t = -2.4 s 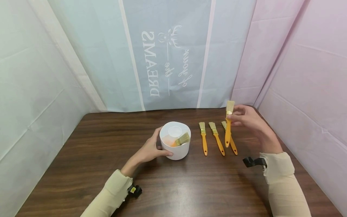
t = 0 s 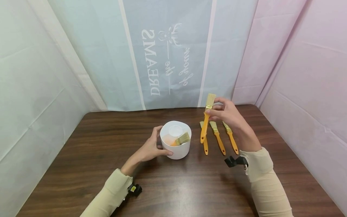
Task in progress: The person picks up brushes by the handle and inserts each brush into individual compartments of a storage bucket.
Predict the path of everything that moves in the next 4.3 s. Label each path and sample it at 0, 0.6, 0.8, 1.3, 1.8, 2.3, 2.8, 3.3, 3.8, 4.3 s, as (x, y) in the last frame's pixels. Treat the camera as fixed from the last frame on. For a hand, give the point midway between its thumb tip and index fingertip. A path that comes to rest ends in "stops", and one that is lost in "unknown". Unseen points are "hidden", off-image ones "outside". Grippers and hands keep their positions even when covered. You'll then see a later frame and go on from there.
paintbrush with orange handle: (207, 118) (206, 118) (205, 117) (205, 116) (203, 114) (199, 114) (198, 114) (197, 115) (196, 116) (195, 117)
right hand: (211, 107) (210, 107) (210, 106) (210, 106) (208, 106) (205, 105) (203, 106) (202, 107) (201, 107) (200, 109)

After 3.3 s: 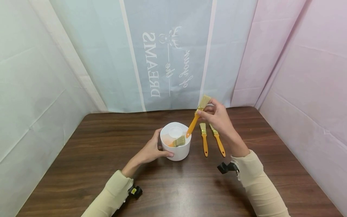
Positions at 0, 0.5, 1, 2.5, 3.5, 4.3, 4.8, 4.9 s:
paintbrush with orange handle: (197, 116) (196, 118) (195, 119) (194, 120) (193, 121) stops
right hand: (202, 108) (201, 109) (200, 110) (200, 111) (199, 112) (198, 112) stops

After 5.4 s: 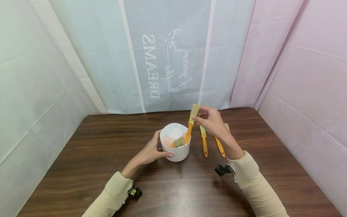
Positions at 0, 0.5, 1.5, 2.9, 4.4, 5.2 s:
paintbrush with orange handle: (191, 124) (190, 125) (190, 128) (189, 131) stops
right hand: (196, 117) (195, 118) (195, 119) (194, 120) (193, 123) (193, 124)

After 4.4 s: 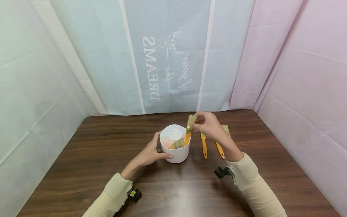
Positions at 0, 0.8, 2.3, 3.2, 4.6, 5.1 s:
paintbrush with orange handle: (189, 132) (188, 133) (188, 133) (173, 144) stops
paintbrush with orange handle: (227, 130) (227, 130) (227, 130) (227, 130) (227, 130) (231, 140)
left hand: (171, 144) (171, 144) (171, 144) (170, 143) (163, 143) (165, 144)
right hand: (193, 124) (193, 125) (193, 127) (223, 116) (234, 132) (233, 134)

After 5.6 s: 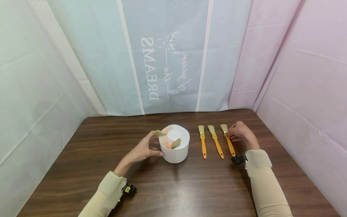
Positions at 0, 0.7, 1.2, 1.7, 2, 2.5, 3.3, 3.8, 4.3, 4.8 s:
paintbrush with orange handle: (228, 140) (228, 138) (227, 136) (226, 135) (225, 132) (223, 131) (221, 129) (218, 129) stops
right hand: (230, 136) (228, 136) (229, 132) (228, 127) (227, 125) (225, 121) (221, 118) (218, 117) (216, 117) (214, 116)

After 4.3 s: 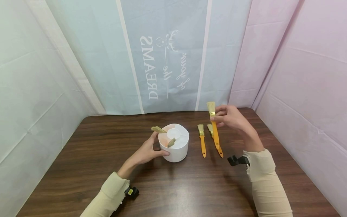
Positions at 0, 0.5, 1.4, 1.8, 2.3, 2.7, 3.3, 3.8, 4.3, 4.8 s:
paintbrush with orange handle: (214, 125) (212, 125) (208, 124) (206, 124) (204, 124) (202, 124) (199, 122) (198, 121) (197, 118) (196, 117)
right hand: (215, 115) (214, 115) (211, 113) (208, 114) (207, 114) (205, 113) (204, 111) (203, 111) stops

